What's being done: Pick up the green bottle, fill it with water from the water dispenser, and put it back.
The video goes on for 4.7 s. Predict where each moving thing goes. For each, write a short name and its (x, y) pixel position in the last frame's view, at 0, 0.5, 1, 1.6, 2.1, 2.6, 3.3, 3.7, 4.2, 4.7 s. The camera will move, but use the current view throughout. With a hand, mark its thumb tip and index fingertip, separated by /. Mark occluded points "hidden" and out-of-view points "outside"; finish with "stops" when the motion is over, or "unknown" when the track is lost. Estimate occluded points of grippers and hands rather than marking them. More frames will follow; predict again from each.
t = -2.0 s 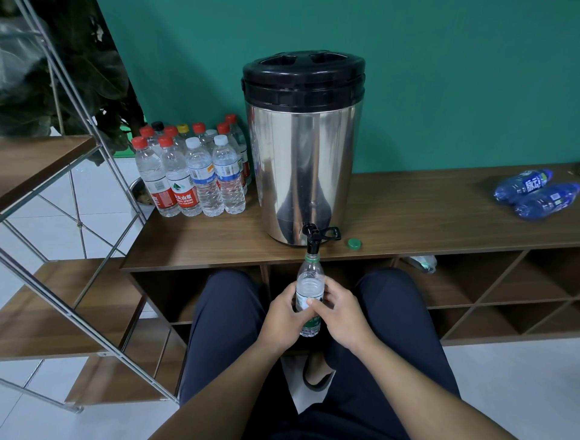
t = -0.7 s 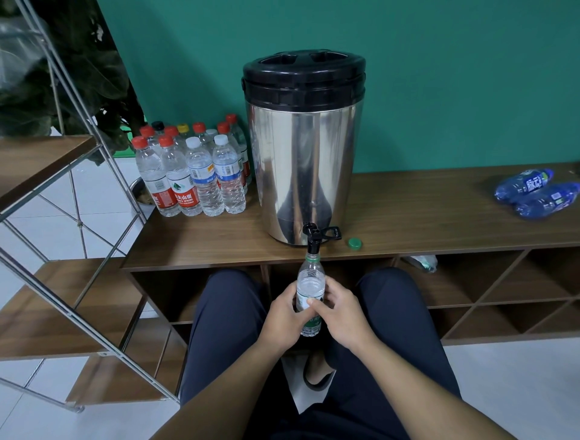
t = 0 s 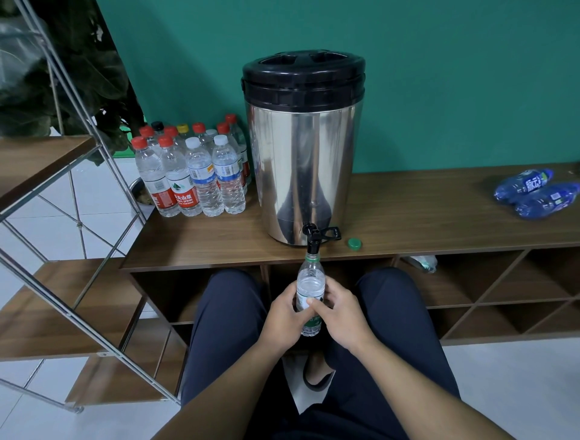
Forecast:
right hand: (311, 301)/(309, 276) (311, 301)/(310, 277) (310, 300)/(309, 277) (310, 299)/(310, 276) (311, 299)/(310, 277) (310, 299)/(309, 276) (311, 299)/(311, 276) (310, 295)/(313, 271) (324, 243)/(323, 247) (325, 229)/(320, 234)

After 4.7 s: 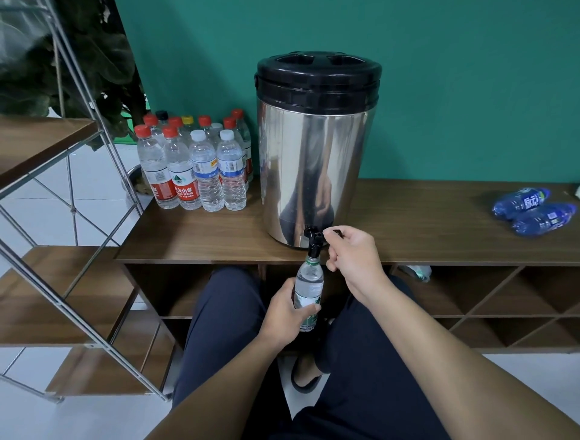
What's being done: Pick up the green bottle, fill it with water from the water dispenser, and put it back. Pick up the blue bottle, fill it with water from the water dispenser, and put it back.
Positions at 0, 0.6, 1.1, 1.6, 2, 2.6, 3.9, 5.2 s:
clear bottle with green and white label: (308, 293) (308, 294) (307, 294) (307, 295) (309, 302) (297, 289) (186, 214) (166, 197)
green bottle cap: hidden hidden hidden (354, 249) (323, 263) (305, 253) (161, 169) (151, 156)
black dispenser tap lever: (333, 235) (326, 224) (316, 230) stops
left hand: (318, 305)/(309, 286) (319, 306)/(310, 287) (317, 308)/(308, 289) (316, 311)/(307, 293) (318, 320)/(311, 296) (304, 313)/(299, 277) (194, 222)/(180, 205) (170, 209)/(168, 207)
right hand: (328, 233)/(323, 237) (322, 226)/(320, 235) (344, 237)/(353, 232) (349, 250)/(358, 252) (324, 268)/(324, 265) (309, 258)/(299, 253) (156, 170)/(185, 176) (196, 204)/(193, 193)

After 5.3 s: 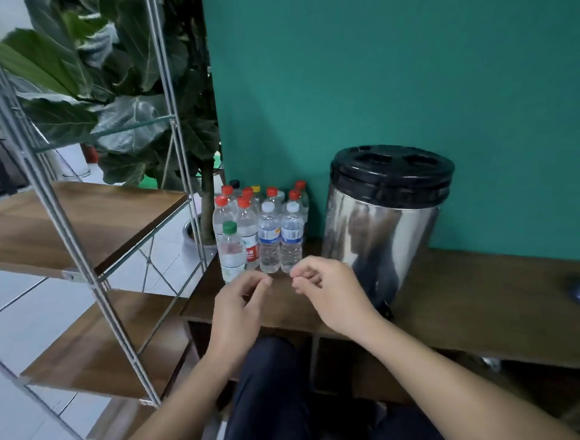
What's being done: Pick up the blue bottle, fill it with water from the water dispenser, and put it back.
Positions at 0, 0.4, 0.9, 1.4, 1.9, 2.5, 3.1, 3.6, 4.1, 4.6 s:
blue plastic bottle: outside outside outside outside outside outside (489, 337) (411, 368) (397, 378) (371, 381)
blue bottle cap: hidden outside outside outside outside outside (544, 300) (450, 318) (432, 338) (418, 324)
left hand: (268, 281)/(272, 286) (491, 313)/(511, 326) outside outside outside outside (527, 367)/(506, 321) (435, 389)/(432, 350) (414, 409)/(405, 364) (385, 409)/(375, 369)
right hand: (299, 280)/(293, 279) (512, 320)/(505, 319) outside outside outside outside (505, 263)/(569, 316) (447, 316)/(453, 321) (441, 344)/(419, 331) (415, 329)/(423, 322)

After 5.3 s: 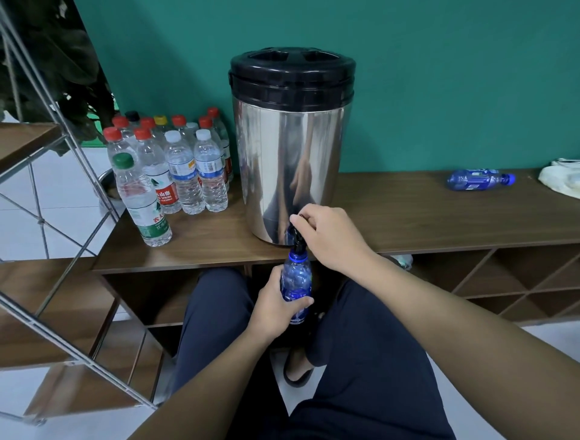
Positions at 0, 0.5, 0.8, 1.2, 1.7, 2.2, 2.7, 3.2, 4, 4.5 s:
black dispenser tap lever: (300, 224) (314, 234) stops
right hand: (294, 214)/(302, 233) (319, 224)/(310, 238) (300, 271)/(300, 262) (293, 296)/(297, 268) (293, 296)/(297, 275) (300, 295)/(298, 275) stops

